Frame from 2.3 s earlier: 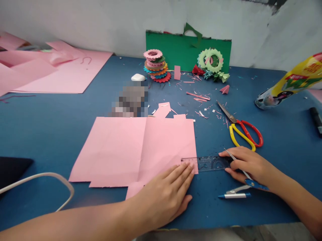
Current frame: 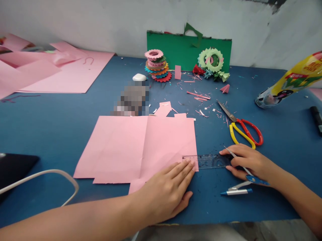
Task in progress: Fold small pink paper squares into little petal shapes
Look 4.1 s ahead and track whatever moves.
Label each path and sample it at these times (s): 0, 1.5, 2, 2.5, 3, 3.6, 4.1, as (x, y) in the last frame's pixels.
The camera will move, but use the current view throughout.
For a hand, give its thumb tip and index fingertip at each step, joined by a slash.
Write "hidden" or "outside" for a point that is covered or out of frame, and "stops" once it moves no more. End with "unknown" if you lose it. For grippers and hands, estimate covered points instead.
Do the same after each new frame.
large pink paper sheet: (144, 149) (144, 149) (144, 149) (144, 149) (144, 151) (139, 186) (155, 197)
clear plastic ruler: (215, 161) (215, 161) (215, 161) (215, 161) (252, 170) (265, 169) (265, 169)
blue and silver drawing compass with pen: (248, 181) (202, 163) (218, 159) (224, 117) (220, 124) stops
left hand: (192, 192)/(198, 170) (189, 194)/(197, 170) (189, 194)/(197, 169) (209, 214)/(211, 178) (192, 144)/(187, 124) (180, 124)/(173, 123) (168, 134)/(158, 143)
right hand: (231, 166)/(235, 169) (184, 148)/(197, 158) (199, 146)/(209, 156) (214, 124)/(224, 138) (211, 146)/(218, 142) (209, 148)/(211, 155) (206, 148)/(209, 158)

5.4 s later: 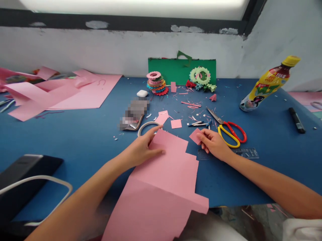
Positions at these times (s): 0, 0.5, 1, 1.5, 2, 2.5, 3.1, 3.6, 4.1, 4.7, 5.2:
large pink paper sheet: (160, 187) (164, 173) (190, 151) (226, 135) (210, 177) (197, 185) (211, 141) (184, 100) stops
small pink paper square: (196, 136) (198, 135) (252, 99) outside (193, 145) (184, 159) (251, 100) (226, 111) (204, 129) (205, 127) (206, 126)
left hand: (164, 148)/(161, 128) (158, 206)/(183, 179) (175, 135)/(174, 141) (220, 146)/(219, 148) (198, 202)/(192, 190) (162, 141)/(161, 134) (172, 133)/(179, 131) (172, 113)/(166, 106) (174, 128)/(173, 120) (172, 121)/(171, 117) (172, 116)/(172, 119)
right hand: (197, 134)/(200, 141) (199, 133)/(200, 140) (260, 96)/(252, 105) outside/(318, 95) (195, 144)/(194, 150) (186, 155)/(180, 156) (255, 99)/(247, 104) (230, 109)/(226, 116) (207, 128)/(205, 132) (208, 126)/(207, 132) (209, 124)/(208, 131)

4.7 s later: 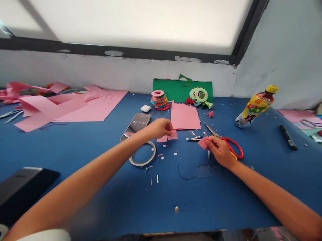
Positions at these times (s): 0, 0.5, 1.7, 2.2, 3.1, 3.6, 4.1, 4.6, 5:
small pink paper square: (203, 143) (204, 141) (203, 142) (203, 142) (188, 153) (190, 154) stops
small pink paper square: (173, 135) (172, 134) (179, 159) stops
small pink paper square: (162, 139) (162, 139) (170, 159) (173, 160) stops
left hand: (173, 135)/(172, 131) (173, 130)/(173, 133) (173, 150)/(176, 147) (163, 144)/(166, 136) (186, 152)/(186, 148) (185, 152)/(189, 154) (183, 153)/(189, 157) (182, 154)/(188, 158) (182, 155)/(187, 158)
right hand: (206, 141)/(206, 147) (207, 140)/(207, 146) (206, 141)/(206, 146) (205, 141)/(206, 147) (189, 152)/(188, 153) (195, 153)/(190, 154) (196, 156)/(189, 155) (194, 158)/(188, 157) (193, 159)/(188, 158)

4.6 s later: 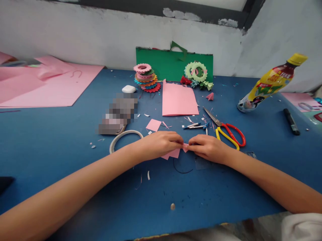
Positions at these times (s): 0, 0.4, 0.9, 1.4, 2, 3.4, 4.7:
small pink paper square: (186, 147) (186, 147) (185, 147) (184, 146) (186, 148) (190, 144) (191, 141)
left hand: (177, 146)/(184, 149) (177, 147)/(183, 149) (179, 151)/(181, 151) (178, 159)/(183, 152) (182, 149)/(176, 151) (178, 137)/(179, 138) (188, 142)/(190, 135)
right hand: (192, 150)/(185, 149) (191, 151)/(185, 150) (191, 154)/(185, 151) (190, 160)/(185, 151) (191, 150)/(195, 153) (195, 144)/(193, 146) (193, 141)/(189, 143)

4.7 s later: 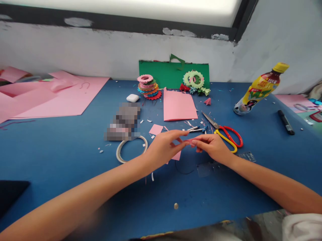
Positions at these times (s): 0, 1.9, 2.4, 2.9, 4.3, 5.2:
small pink paper square: (191, 143) (193, 149) (193, 149) (191, 148) (187, 152) (187, 152)
right hand: (193, 142)/(189, 144) (192, 149)/(196, 155) (192, 149)/(197, 155) (192, 149)/(195, 157) (192, 148)/(187, 147) (193, 150)/(188, 150)

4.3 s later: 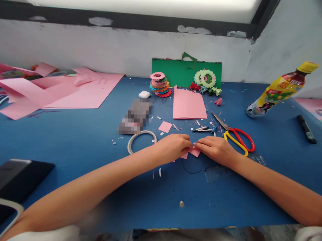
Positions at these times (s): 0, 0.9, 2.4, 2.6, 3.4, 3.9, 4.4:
left hand: (190, 148)/(191, 152) (188, 153)/(185, 155) (184, 152)/(184, 153) (187, 154)/(187, 153) (184, 155)/(177, 157) (194, 153)/(186, 153) (190, 156)/(188, 156)
right hand: (200, 148)/(195, 146) (202, 150)/(196, 149) (201, 150)/(195, 149) (202, 149)/(195, 149) (203, 155)/(198, 147) (201, 155)/(195, 153) (196, 146)/(197, 147)

